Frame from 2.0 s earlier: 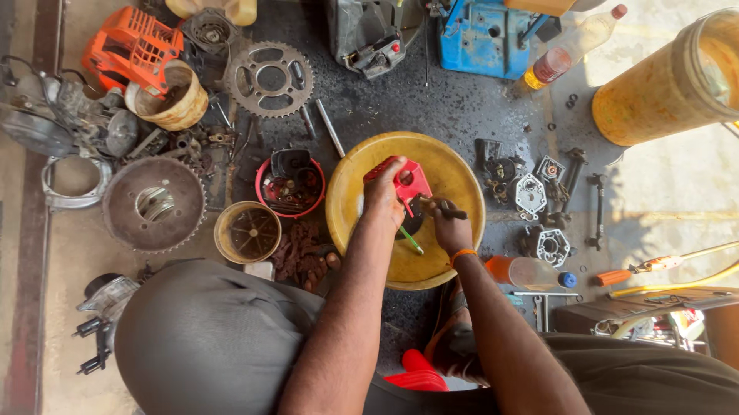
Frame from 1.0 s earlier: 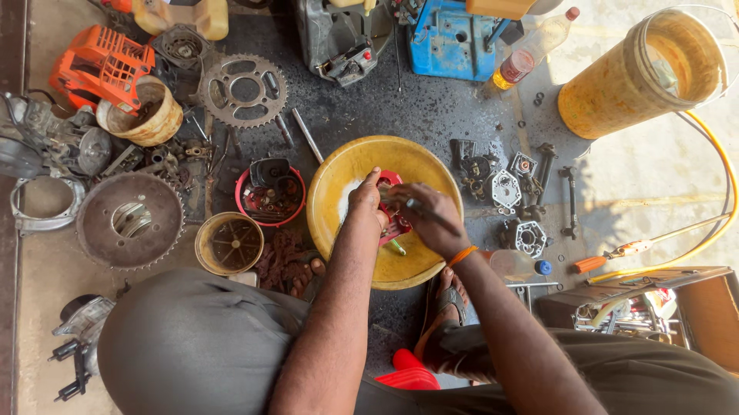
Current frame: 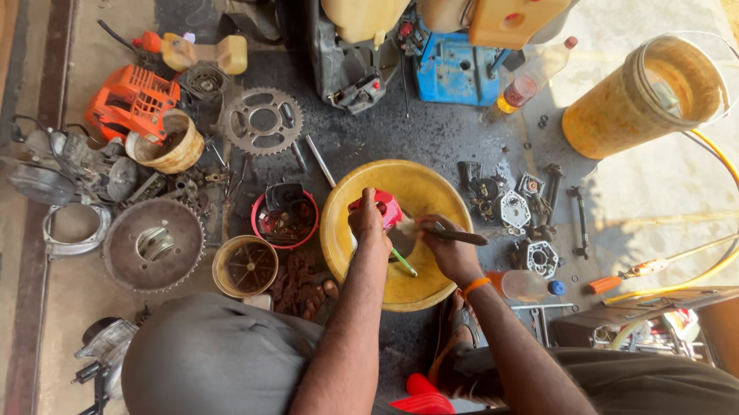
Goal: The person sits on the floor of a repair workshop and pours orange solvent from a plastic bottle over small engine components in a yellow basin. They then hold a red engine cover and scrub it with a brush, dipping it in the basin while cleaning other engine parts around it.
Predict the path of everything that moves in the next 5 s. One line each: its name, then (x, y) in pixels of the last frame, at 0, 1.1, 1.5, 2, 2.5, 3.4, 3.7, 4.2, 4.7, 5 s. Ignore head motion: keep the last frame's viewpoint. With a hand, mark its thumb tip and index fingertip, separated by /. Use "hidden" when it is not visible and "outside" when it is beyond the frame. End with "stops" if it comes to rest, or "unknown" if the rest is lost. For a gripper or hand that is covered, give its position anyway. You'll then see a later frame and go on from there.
red engine cover: (383, 210) (391, 197) (392, 199) (391, 199) (383, 201) (349, 207) (348, 205) (349, 201) (376, 203) (394, 199)
dark-handled paintbrush: (439, 232) (437, 235) (439, 234) (440, 225) (417, 241) (407, 248) (407, 242) (404, 236) (408, 251) (408, 254)
left hand: (372, 178)/(378, 191) (365, 167)/(375, 177) (365, 168)/(373, 175) (365, 171)/(374, 177) (355, 175)/(369, 190) (347, 188)/(349, 187) (343, 189)/(348, 181) (332, 179)/(334, 192) (344, 182)/(359, 202) (365, 175)/(380, 197)
right hand: (422, 226)/(423, 216) (422, 230)/(420, 216) (419, 229)/(419, 217) (422, 227)/(421, 213) (415, 233)/(412, 222) (397, 243)/(398, 240) (397, 242)/(396, 240) (395, 231)/(397, 229) (401, 254)/(404, 245) (401, 253)/(402, 246)

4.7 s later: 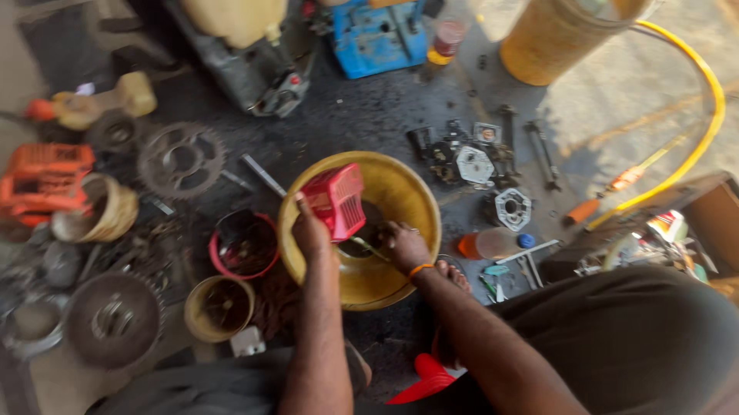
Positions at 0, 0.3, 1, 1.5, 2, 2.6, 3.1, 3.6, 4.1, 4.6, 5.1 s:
red engine cover: (336, 201) (350, 194) (361, 209) (342, 210) (352, 212) (352, 209) (368, 201) (374, 199) (351, 189) (325, 187) (330, 176)
dark-handled paintbrush: (386, 235) (382, 240) (381, 222) (383, 251) (391, 248) (380, 246) (437, 197) (426, 213) (401, 209) (388, 221) (387, 230)
left hand: (296, 191)/(320, 204) (310, 180)/(337, 195) (320, 180)/(341, 195) (305, 189)/(323, 201) (315, 193)/(335, 208) (315, 187)/(336, 204) (329, 177)/(345, 194) (329, 173)/(347, 191) (297, 187)/(326, 185) (285, 187)/(301, 193) (291, 180)/(304, 184)
right hand: (380, 241)/(381, 231) (379, 240)/(378, 232) (376, 210)/(370, 197) (358, 227)/(354, 215) (369, 224)/(366, 214) (372, 230)/(365, 221) (428, 177)/(421, 177) (412, 183)/(398, 184) (396, 181)/(385, 188) (383, 236)/(394, 227) (390, 241)/(385, 229)

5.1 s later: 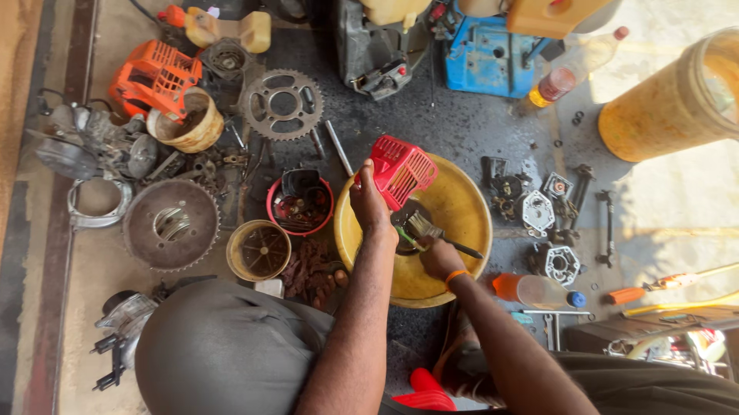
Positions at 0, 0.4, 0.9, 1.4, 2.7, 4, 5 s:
red engine cover: (400, 171) (417, 167) (419, 173) (423, 171) (428, 175) (430, 175) (412, 174)
green toothbrush: (412, 241) (470, 221) (456, 229) (443, 237) (468, 230) (465, 238) (473, 235)
left hand: (366, 161)/(370, 169) (389, 158)/(383, 166) (395, 161)/(383, 173) (408, 160)/(397, 174) (413, 162)/(399, 180) (415, 165)/(402, 183) (392, 157)/(386, 174)
right hand: (422, 252)/(420, 240) (476, 224)/(460, 228) (459, 226)/(460, 221) (450, 232)/(445, 233) (464, 231)/(470, 222) (456, 233)/(463, 223) (470, 239)/(467, 243)

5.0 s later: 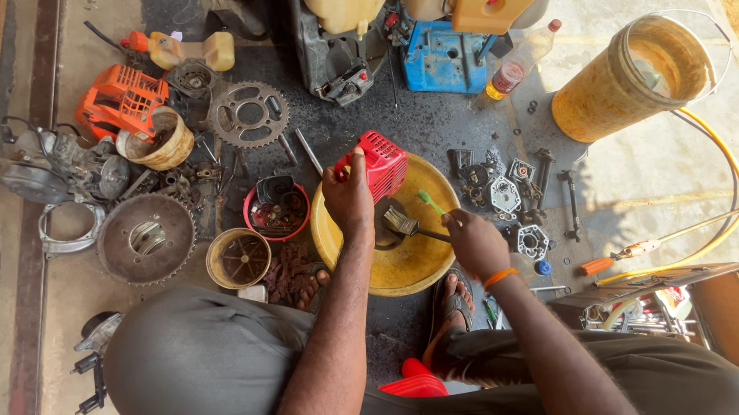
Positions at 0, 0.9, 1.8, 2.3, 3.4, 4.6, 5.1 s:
red engine cover: (380, 166) (375, 170) (380, 161) (381, 160) (400, 154) (409, 156) (408, 158)
green toothbrush: (436, 207) (407, 242) (406, 198) (404, 203) (435, 199) (416, 215) (408, 218)
left hand: (359, 150)/(357, 169) (330, 161)/(348, 162) (356, 163)/(364, 165) (356, 161)/(363, 162) (359, 147)/(364, 155) (369, 155)/(374, 156) (367, 156)/(374, 154)
right hand: (444, 224)/(442, 229) (410, 242)/(412, 247) (409, 213)/(413, 225) (406, 214)/(409, 225) (442, 216)/(433, 220) (423, 231)/(419, 239) (422, 230)/(416, 243)

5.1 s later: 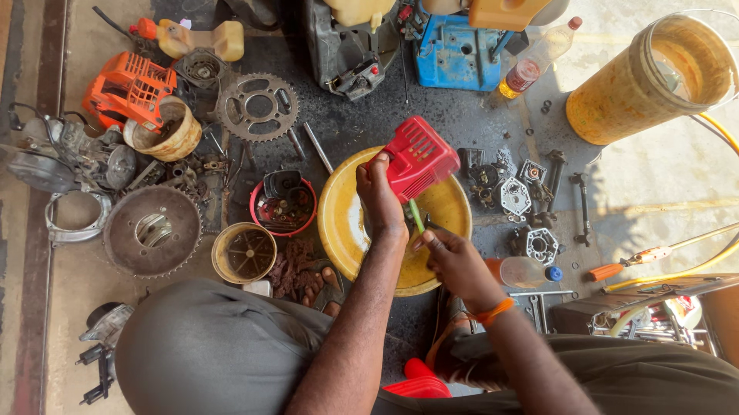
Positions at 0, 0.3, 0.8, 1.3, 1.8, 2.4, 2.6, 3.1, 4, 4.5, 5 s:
red engine cover: (419, 158) (414, 152) (400, 151) (386, 154) (397, 143) (394, 144) (397, 147) (399, 146) (391, 157) (397, 154) (398, 153)
green toothbrush: (417, 219) (442, 204) (410, 237) (398, 226) (427, 200) (414, 205) (424, 198) (420, 212) (403, 213) (414, 206) (421, 206)
left hand: (377, 155)/(384, 152) (365, 152)/(372, 146) (356, 146)/(366, 146) (337, 149)/(353, 145) (356, 151)/(369, 141) (352, 160)/(365, 145) (358, 161)/(371, 145) (355, 160)/(367, 147) (351, 163)/(361, 153) (356, 159)/(364, 152) (356, 157)/(368, 150)
right hand: (431, 232)/(424, 245) (445, 221)/(448, 222) (418, 239)/(422, 238) (404, 230)/(404, 231) (434, 214)/(422, 221) (422, 221)/(411, 234) (431, 217)/(433, 214) (430, 220)/(418, 231) (415, 227)/(409, 236) (415, 228)/(414, 234) (425, 221)/(429, 221)

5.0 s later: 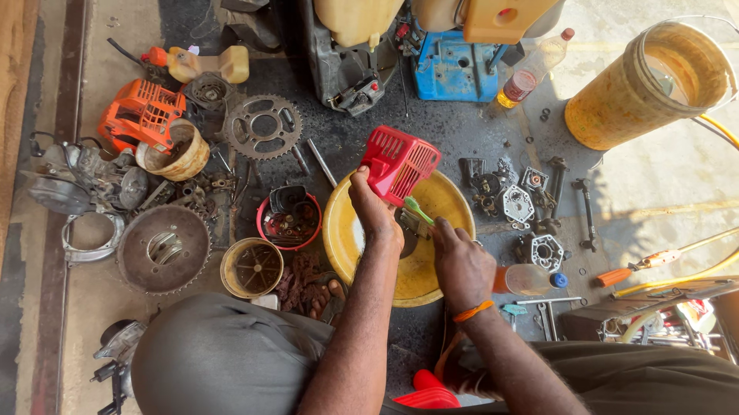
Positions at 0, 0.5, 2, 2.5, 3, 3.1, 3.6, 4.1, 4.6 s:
red engine cover: (400, 165) (396, 156) (409, 178) (405, 176) (408, 181) (409, 180) (405, 182) (394, 175) (399, 175)
green toothbrush: (424, 216) (444, 217) (440, 200) (426, 218) (433, 210) (432, 211) (436, 204) (419, 216) (418, 215)
left hand: (358, 170)/(370, 162) (352, 161)/(361, 151) (387, 167)/(379, 181) (390, 168)/(383, 184) (383, 168)/(381, 184) (382, 168)/(381, 183) (379, 170)/(376, 183) (369, 167)/(364, 178) (368, 165)/(365, 173)
right hand: (428, 230)/(432, 230) (450, 232)/(440, 237) (447, 217)/(448, 219) (441, 223)/(449, 227) (440, 223)/(448, 227) (440, 223)/(447, 227) (436, 223)/(446, 228) (432, 230)/(439, 233) (431, 229)/(436, 227)

